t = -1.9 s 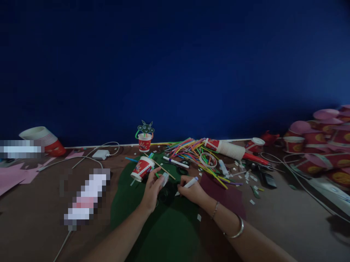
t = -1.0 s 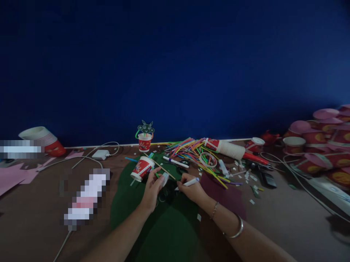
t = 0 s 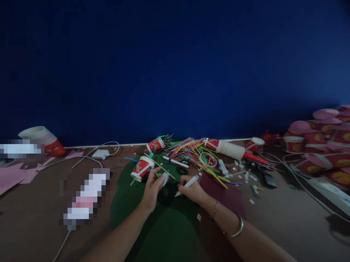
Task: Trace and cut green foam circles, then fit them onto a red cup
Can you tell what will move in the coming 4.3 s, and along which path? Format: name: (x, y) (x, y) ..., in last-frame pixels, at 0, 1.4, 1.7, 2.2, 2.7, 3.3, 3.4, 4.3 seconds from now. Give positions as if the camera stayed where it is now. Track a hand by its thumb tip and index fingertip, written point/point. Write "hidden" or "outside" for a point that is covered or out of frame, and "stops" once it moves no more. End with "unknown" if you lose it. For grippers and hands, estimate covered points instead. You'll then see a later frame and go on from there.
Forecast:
right hand: (178, 186)/(183, 188) (172, 188)/(178, 189) (172, 186)/(178, 188) (172, 186)/(177, 187) (175, 186)/(179, 188) (177, 182)/(181, 185) (179, 180)/(183, 183) (181, 177)/(187, 181)

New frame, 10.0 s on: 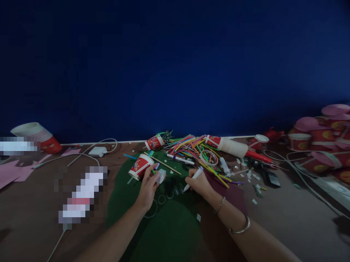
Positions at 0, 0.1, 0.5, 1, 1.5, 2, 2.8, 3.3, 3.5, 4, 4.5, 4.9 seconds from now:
white marker pen: (194, 178) (194, 178) (194, 178) (193, 178) (193, 178) (193, 178) (194, 179) (194, 177) (195, 174) (185, 185) stops
right hand: (187, 180)/(192, 180) (187, 180)/(191, 181) (188, 179)/(192, 180) (187, 179)/(192, 180) (187, 179)/(192, 180) (187, 179)/(192, 180) (187, 180)/(192, 180) (188, 176)/(192, 179) (187, 170)/(192, 176) (175, 183)/(181, 186) stops

